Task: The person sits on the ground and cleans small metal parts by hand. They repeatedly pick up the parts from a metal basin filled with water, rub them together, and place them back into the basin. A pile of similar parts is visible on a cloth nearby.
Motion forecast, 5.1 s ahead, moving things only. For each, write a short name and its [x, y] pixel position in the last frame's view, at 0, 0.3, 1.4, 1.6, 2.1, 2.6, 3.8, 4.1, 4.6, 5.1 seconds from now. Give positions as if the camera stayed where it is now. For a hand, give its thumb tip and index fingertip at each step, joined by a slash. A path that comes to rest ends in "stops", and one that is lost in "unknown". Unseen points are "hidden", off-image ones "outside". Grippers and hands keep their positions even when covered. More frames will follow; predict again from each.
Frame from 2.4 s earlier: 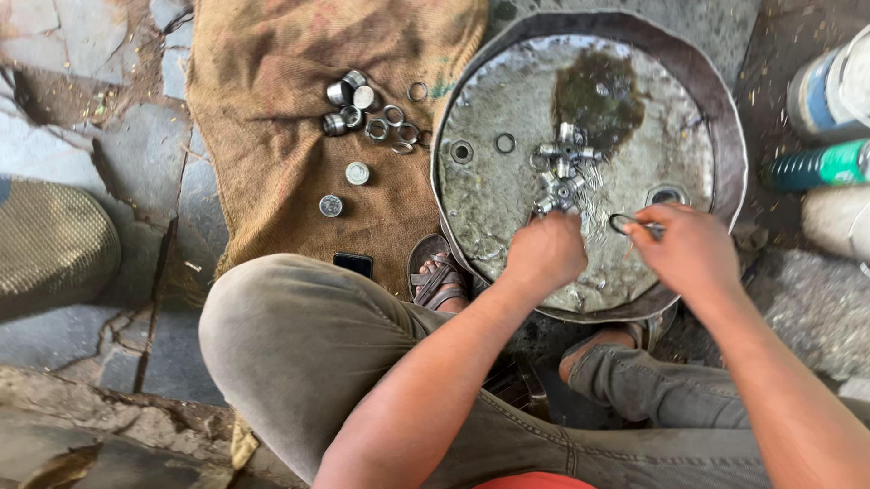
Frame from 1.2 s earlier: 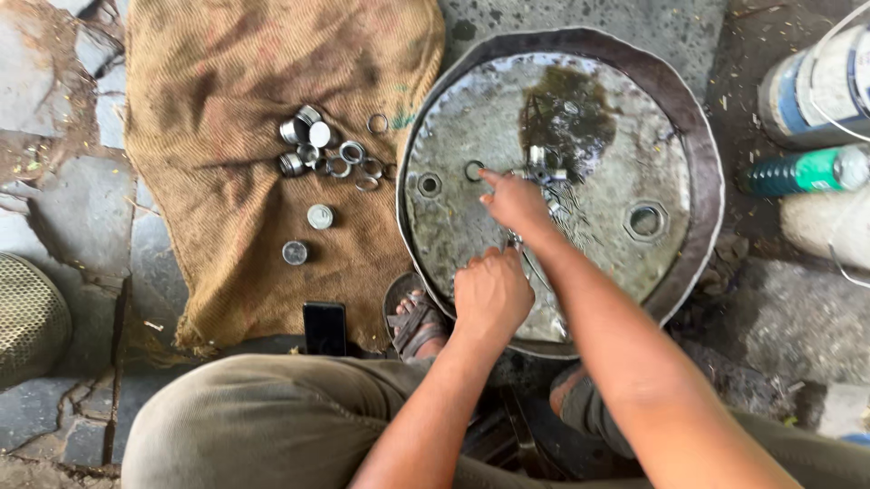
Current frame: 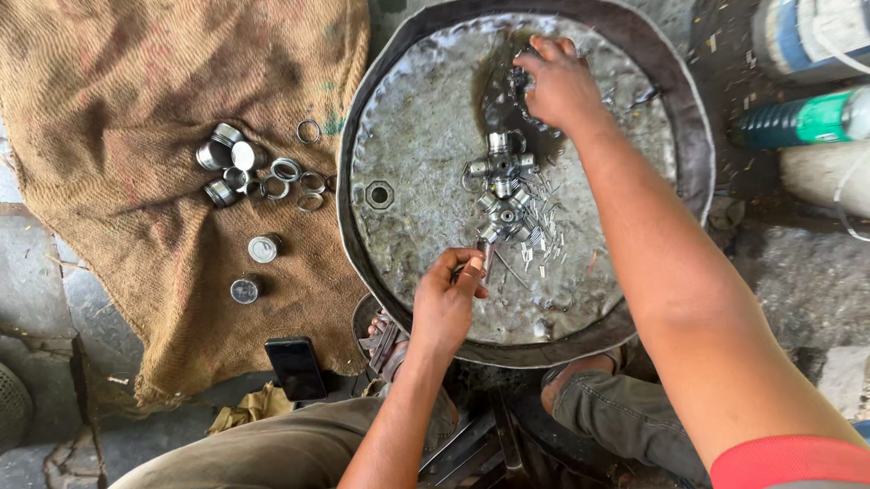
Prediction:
small metal ring: [485, 258] [475, 251] [480, 264] [497, 250] [558, 307] [562, 312] [564, 307] [561, 295] [560, 292] [556, 302]
small dark grey rag: [523, 82] [530, 135] [572, 189] [608, 185] [746, 413] [605, 379] [606, 341] [602, 345] [599, 331] [596, 341]
left hand: [477, 262]/[480, 259] [481, 265]/[482, 263] [476, 272]/[486, 242] [492, 263]/[505, 239] [541, 359]/[586, 321] [568, 348]/[578, 330] [572, 349]/[566, 338] [566, 327]/[566, 322] [562, 328]/[554, 327] [570, 336]/[561, 329]
right hand: [534, 100]/[520, 68] [547, 139]/[532, 119] [579, 181]/[571, 165] [605, 178]/[605, 158] [746, 447]/[747, 381] [604, 378]/[594, 359] [599, 348]/[591, 324] [596, 340]/[579, 309] [609, 333]/[585, 304] [611, 346]/[583, 316]

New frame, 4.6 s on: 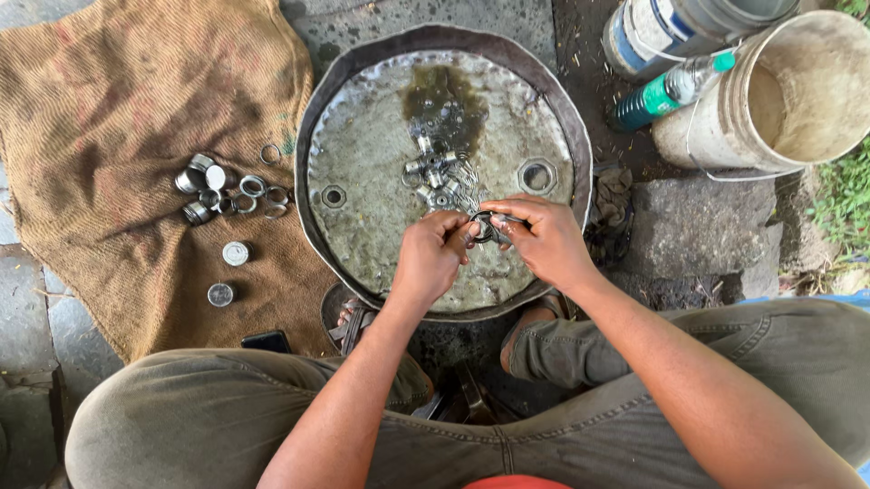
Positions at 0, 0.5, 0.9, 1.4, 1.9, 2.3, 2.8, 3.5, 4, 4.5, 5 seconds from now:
small dark grey rag: [500, 228] [497, 232] [493, 240] [524, 216] [500, 231] [500, 241] [505, 242] [516, 232] [499, 235] [511, 228] [510, 229]
left hand: [473, 229]/[469, 234] [478, 232]/[474, 232] [476, 236]/[473, 238] [466, 223]/[467, 229] [480, 240]/[481, 239] [477, 236]/[478, 239] [481, 236]/[482, 237] [472, 223]/[463, 224] [486, 247]/[477, 237] stops
right hand: [507, 227]/[487, 210] [509, 236]/[484, 214] [497, 242]/[485, 227] [516, 205]/[508, 201] [508, 237]/[485, 220] [493, 235]/[485, 224] [493, 229]/[482, 222] [501, 226]/[496, 220] [500, 240]/[489, 222] [497, 231]/[491, 214] [493, 228]/[490, 214]

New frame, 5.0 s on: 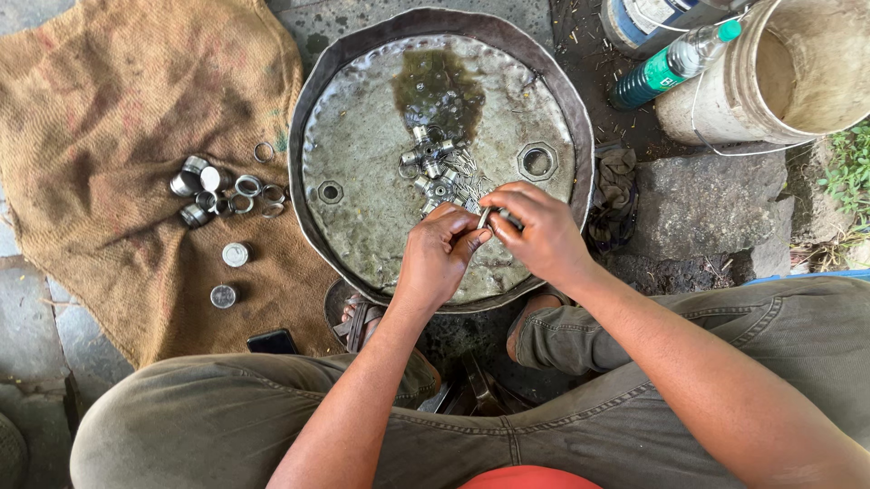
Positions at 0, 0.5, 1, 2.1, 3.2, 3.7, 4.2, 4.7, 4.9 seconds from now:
small dark grey rag: [506, 219] [502, 222] [494, 225] hidden hidden [525, 202] [527, 200] [507, 216] [526, 202]
left hand: [488, 237]/[480, 230] [492, 236]/[480, 235] [486, 233]/[479, 227] [486, 235]/[478, 229] [494, 237]/[487, 232] [468, 212]/[470, 201] [467, 218]/[464, 221] [476, 228]/[474, 226] [471, 220]/[465, 220]
right hand: [489, 219]/[485, 204] [491, 226]/[486, 205] [487, 225]/[484, 204] [491, 226]/[485, 205] [497, 222]/[489, 200] [506, 207]/[497, 189] [510, 191]/[500, 175] [488, 217]/[483, 205] [504, 194]/[500, 174]

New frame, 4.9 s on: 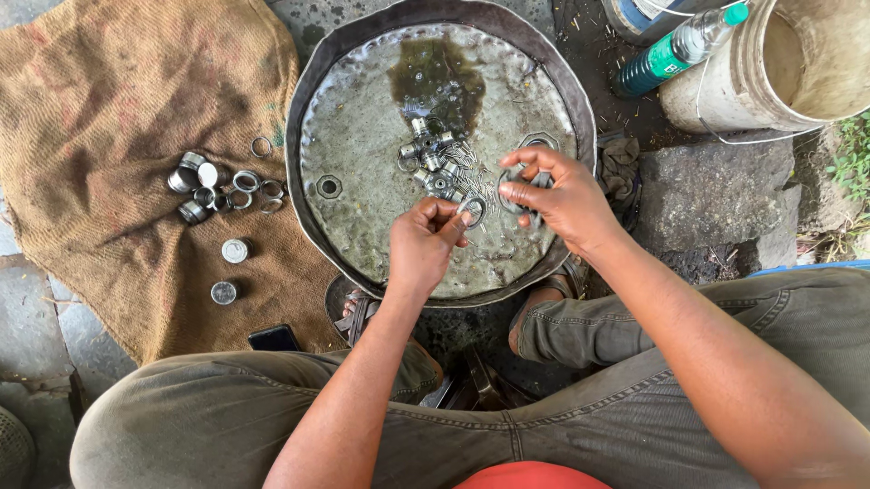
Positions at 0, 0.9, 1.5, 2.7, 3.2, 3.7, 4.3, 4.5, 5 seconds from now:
small dark grey rag: [525, 194] [502, 232] [502, 229] [503, 219] [504, 222] [502, 224] [502, 215] [502, 227] [502, 233]
right hand: [502, 186]/[498, 167] [489, 222]/[484, 208] [491, 219]/[484, 204] [494, 223]/[483, 207] [494, 221]/[486, 203] [495, 226]/[486, 208] [493, 223]/[486, 203] [487, 209]/[478, 195] [493, 216]/[491, 204]

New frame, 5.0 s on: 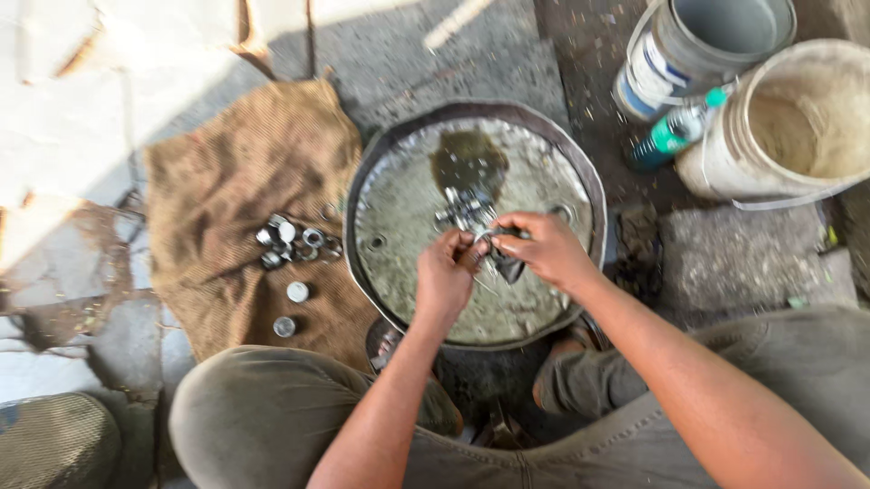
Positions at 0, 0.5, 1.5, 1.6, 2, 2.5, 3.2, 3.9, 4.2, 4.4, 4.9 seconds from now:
small metal ring: [484, 242] [495, 264] [494, 251] [495, 253] [488, 244] [492, 249] [489, 251] [490, 254] stops
small dark grey rag: [508, 257] [518, 272] [519, 263] [518, 263] [511, 258] [504, 255] hidden hidden [514, 279] [507, 265] [512, 273]
left hand: [485, 245]/[478, 249] [492, 271]/[482, 268] [492, 256]/[483, 255] [493, 260]/[485, 260] [487, 253]/[484, 252] [494, 256]/[490, 252] [500, 255]/[489, 262] [498, 257]/[491, 263] [502, 262]/[493, 265] [496, 257]/[493, 265] [499, 265]/[491, 274]
right hand: [499, 241]/[500, 233] [507, 268]/[502, 247] [511, 255]/[506, 244] [510, 255]/[507, 243] [499, 245]/[496, 233] [498, 251]/[491, 236] [502, 253]/[484, 236] [502, 255]/[489, 241] [503, 249]/[488, 246] [506, 257]/[491, 243] [503, 261]/[494, 251]

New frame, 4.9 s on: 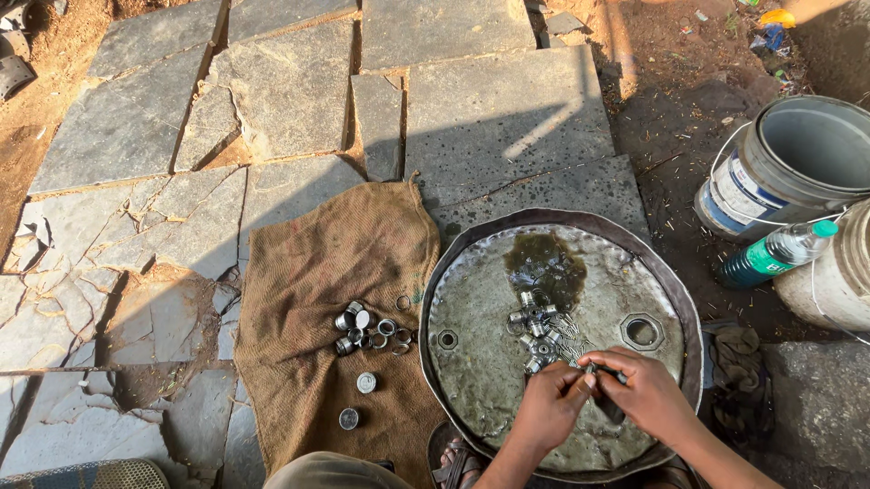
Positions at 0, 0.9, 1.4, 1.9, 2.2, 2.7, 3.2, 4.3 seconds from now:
left hand: [594, 384]/[585, 392] [595, 384]/[589, 383] [599, 387]/[579, 398] [595, 379]/[589, 384] [598, 383]/[591, 384] [600, 384]/[596, 384] [593, 375]/[589, 374] [598, 375]/[588, 381]
right hand: [597, 379]/[587, 367] [594, 376]/[582, 363] [596, 387]/[580, 363] [600, 382]/[584, 360] [595, 371]/[581, 358] [602, 368]/[586, 358] [601, 369]/[585, 356] [600, 373]/[580, 351]

